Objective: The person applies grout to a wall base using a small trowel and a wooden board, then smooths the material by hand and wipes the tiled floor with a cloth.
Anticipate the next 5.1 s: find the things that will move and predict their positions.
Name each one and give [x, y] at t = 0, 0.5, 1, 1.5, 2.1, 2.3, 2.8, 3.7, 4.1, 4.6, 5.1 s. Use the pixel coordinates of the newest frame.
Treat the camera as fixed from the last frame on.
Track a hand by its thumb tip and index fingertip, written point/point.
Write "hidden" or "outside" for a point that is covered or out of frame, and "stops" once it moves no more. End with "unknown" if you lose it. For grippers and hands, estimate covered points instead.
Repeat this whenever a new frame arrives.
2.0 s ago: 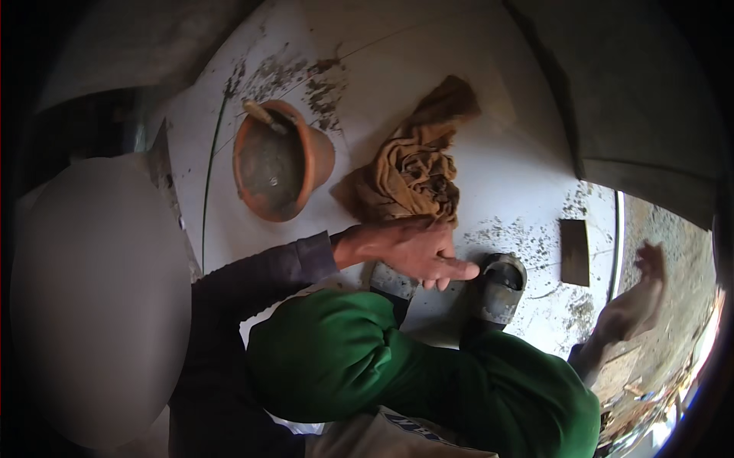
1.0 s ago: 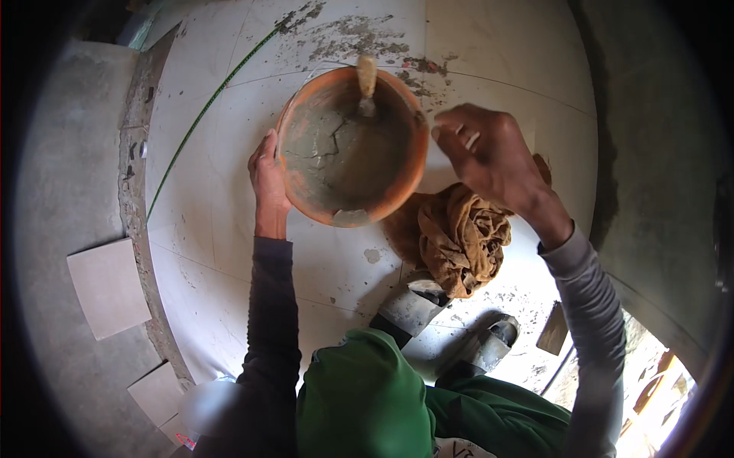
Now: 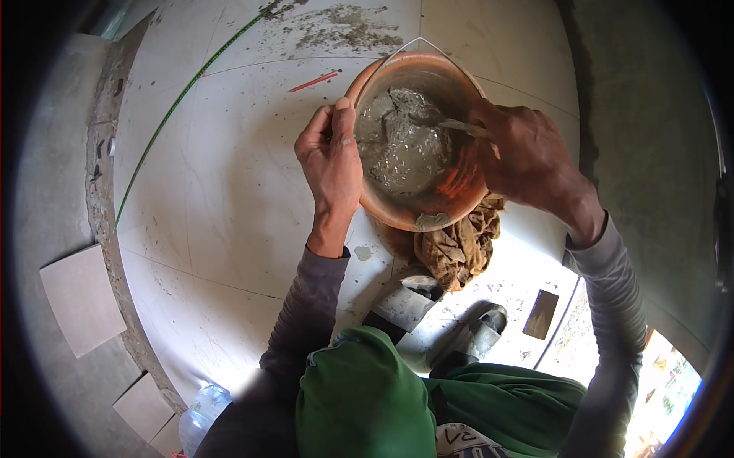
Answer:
orange plastic bucket: [417, 142] [438, 149] [425, 143] [399, 136] stops
small trowel with wooden handle: [452, 125] [413, 111] [425, 117] [450, 109] [537, 309] [540, 334] [560, 354] [559, 337] [539, 293] [526, 288] [544, 281]
rectangular wooden float board: [540, 314] [540, 314] [540, 314] [540, 314] [540, 314] [540, 314] [540, 314] [538, 247] [561, 233] [556, 256] [548, 255]
left hand: [343, 101]/[350, 135] [378, 98]/[381, 134] [350, 100]/[362, 130] [301, 114]/[312, 115] [542, 278]/[541, 270] [534, 299]/[541, 296] [489, 238]/[495, 220] [530, 249]/[526, 232] [575, 216]/[569, 220] [573, 228]/[566, 241] [568, 222]/[562, 237]
right hand: [489, 143]/[488, 134] [444, 138]/[441, 122] [448, 148]/[442, 124] [490, 146]/[493, 118] [539, 322]/[562, 315] [539, 343]/[564, 340] [554, 360]/[574, 359] [556, 341]/[583, 339] [548, 311]/[576, 303] [550, 307]/[538, 299] [566, 305]/[553, 296]

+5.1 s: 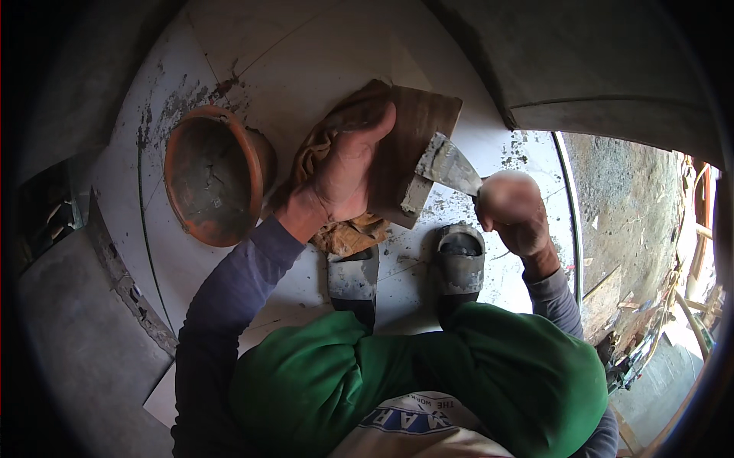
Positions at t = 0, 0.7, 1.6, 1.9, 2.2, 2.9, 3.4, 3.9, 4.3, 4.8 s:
small trowel with wooden handle: [462, 176] [434, 136] [204, 150] [208, 180] [210, 178] hidden hidden hidden hidden [198, 185]
rectangular wooden float board: [411, 155] [346, 127] [190, 236] [190, 249] [189, 246] [199, 246] [201, 242] [201, 242] [199, 241] [191, 242]
left hand: [391, 102]/[428, 116] [290, 125]/[341, 93] [191, 274]/[194, 236] [187, 274]/[186, 248] [189, 272]/[185, 248] [196, 264]/[194, 240] [196, 260]/[195, 236] [195, 256]/[195, 235] [194, 254]/[193, 233] [187, 260]/[187, 237]
right hand: [500, 193]/[475, 191] [411, 171]/[408, 174] [226, 137]/[232, 122] [209, 185]/[210, 172] [210, 183]/[217, 165] [203, 187]/[219, 181] [205, 203]/[212, 186] [217, 187]/[228, 178] [235, 205]/[234, 196] [205, 181]/[208, 175]

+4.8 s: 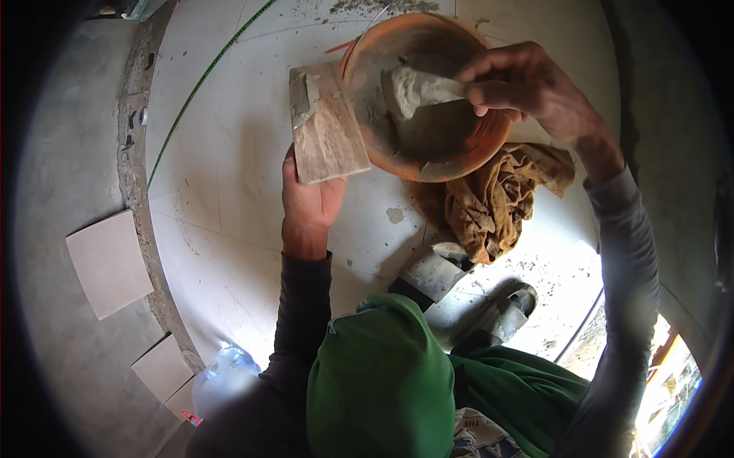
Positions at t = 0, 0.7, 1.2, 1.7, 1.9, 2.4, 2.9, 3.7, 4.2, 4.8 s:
small trowel with wooden handle: [438, 89] [495, 93] [494, 115] [484, 112] stops
rectangular wooden float board: [327, 123] [399, 86] [412, 82] [654, 237] [599, 224] [597, 224] [602, 198] [603, 182] [617, 191] [584, 200]
left hand: [297, 136]/[319, 111] [346, 109]/[382, 75] [353, 95]/[391, 60] [651, 220]/[657, 223] [597, 227]/[600, 226] [594, 222]/[595, 219] [602, 194]/[605, 197] [605, 172]/[602, 176] [618, 181]/[613, 185] [583, 202]/[585, 199]
right hand: [476, 105]/[462, 97] [521, 130]/[509, 112] [529, 131]/[519, 114] [546, 296]/[549, 288] [555, 311]/[561, 304] [563, 311]/[573, 305] stops

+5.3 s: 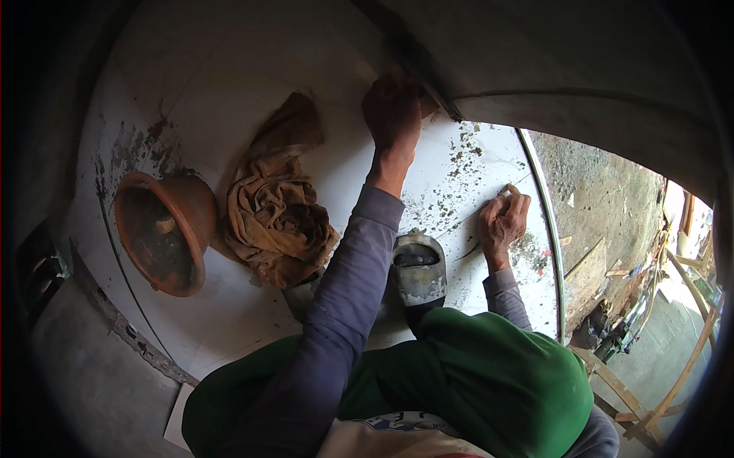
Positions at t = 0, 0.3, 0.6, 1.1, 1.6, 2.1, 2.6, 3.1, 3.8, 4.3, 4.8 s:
rectangular wooden float board: [422, 86] [410, 72] [406, 92] [397, 69] [421, 82] [357, 35] [379, 11] [411, 59] [438, 95] [480, 118] [407, 106]
left hand: [413, 87]/[412, 91] [399, 67]/[403, 71] [401, 99]/[400, 96] [393, 77]/[395, 79] [410, 78]/[409, 82] [357, 36]/[361, 31] outside [407, 69]/[404, 62] [423, 86]/[419, 84] [466, 127]/[457, 106] [403, 118]/[393, 95]

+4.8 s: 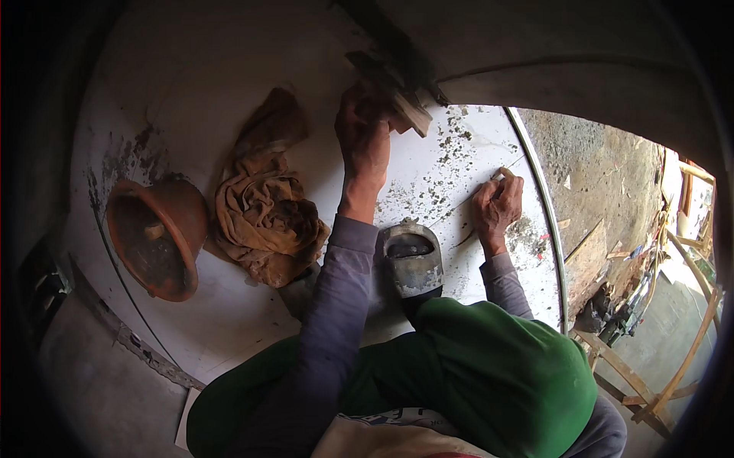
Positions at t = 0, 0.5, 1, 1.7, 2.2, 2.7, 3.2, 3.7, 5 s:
rectangular wooden float board: [391, 94] [394, 62] [420, 83] [416, 90] [419, 63] [423, 53] [432, 90] [366, 34] [346, 7]
left hand: [388, 105]/[376, 83] [389, 59]/[387, 59] [416, 86]/[408, 78] [408, 91]/[397, 81] [404, 61]/[391, 52] [408, 53]/[385, 31] [425, 94]/[414, 88] [351, 33]/[332, 20] [340, 13]/outside

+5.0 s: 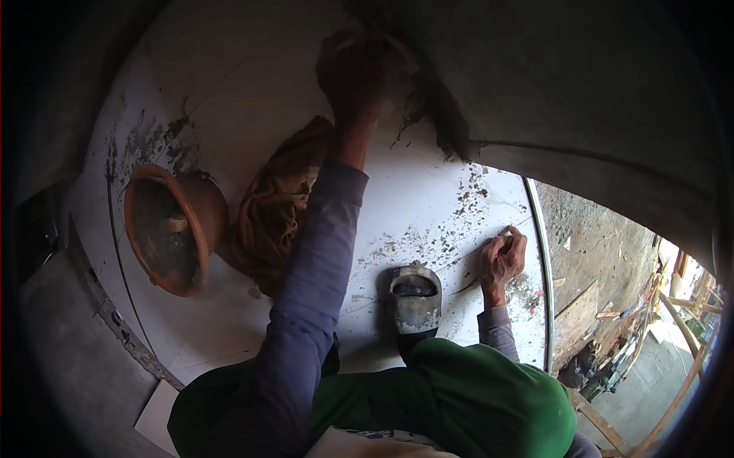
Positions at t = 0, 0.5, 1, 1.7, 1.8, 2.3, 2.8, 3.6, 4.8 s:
rectangular wooden float board: [392, 52] [405, 74] [410, 98] [373, 25] [367, 26] [351, 22] [435, 123] [435, 141] [427, 153]
left hand: [386, 56]/[374, 38] [405, 74]/[402, 65] [410, 103]/[409, 94] [363, 21]/[361, 14] [366, 31]/[363, 21] [348, 23]/[349, 19] [423, 117]/[425, 107] [425, 134]/[425, 131] [424, 165]/[413, 142]
right hand: [504, 236]/[508, 227] [508, 226]/[508, 224] [508, 224]/[510, 222] [508, 224]/[508, 222] [508, 224]/[508, 222] [507, 223]/[507, 222] [508, 225]/[510, 223] [504, 222]/[509, 220] [493, 222]/[501, 220]

